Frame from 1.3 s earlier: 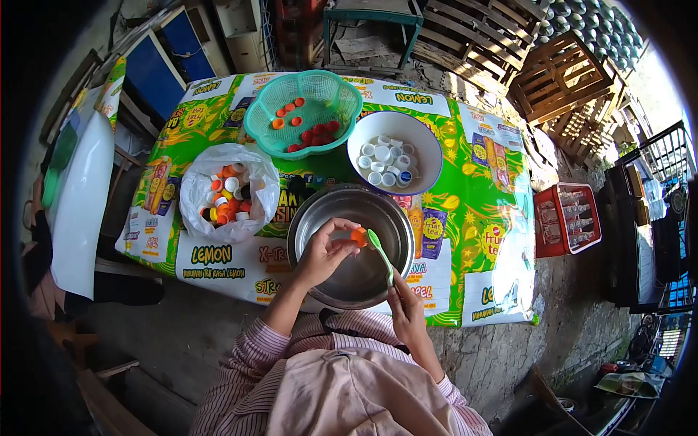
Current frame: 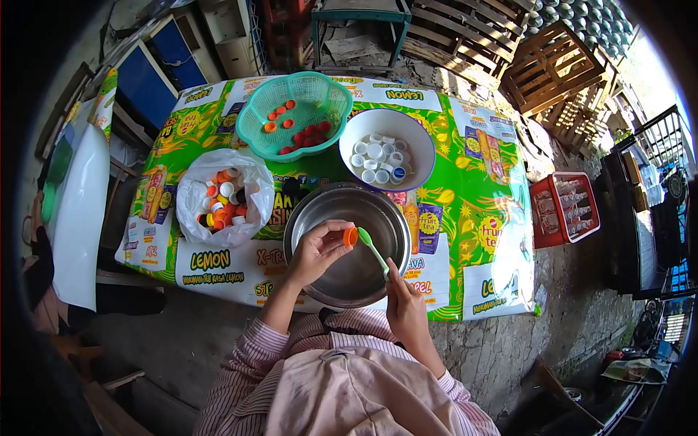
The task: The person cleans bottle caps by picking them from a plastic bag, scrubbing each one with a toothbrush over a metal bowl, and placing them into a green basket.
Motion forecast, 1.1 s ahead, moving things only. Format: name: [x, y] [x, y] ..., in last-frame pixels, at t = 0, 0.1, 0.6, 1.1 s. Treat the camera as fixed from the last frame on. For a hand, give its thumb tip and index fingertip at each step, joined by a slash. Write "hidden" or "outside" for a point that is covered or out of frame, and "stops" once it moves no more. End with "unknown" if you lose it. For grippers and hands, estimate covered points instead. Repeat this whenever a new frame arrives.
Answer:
green and white toothbrush: [376, 253] [372, 258] [381, 251] [393, 245]
right hand: [390, 290]/[390, 261] [387, 290]/[388, 261] [393, 286]/[394, 256] [406, 280]/[408, 253]

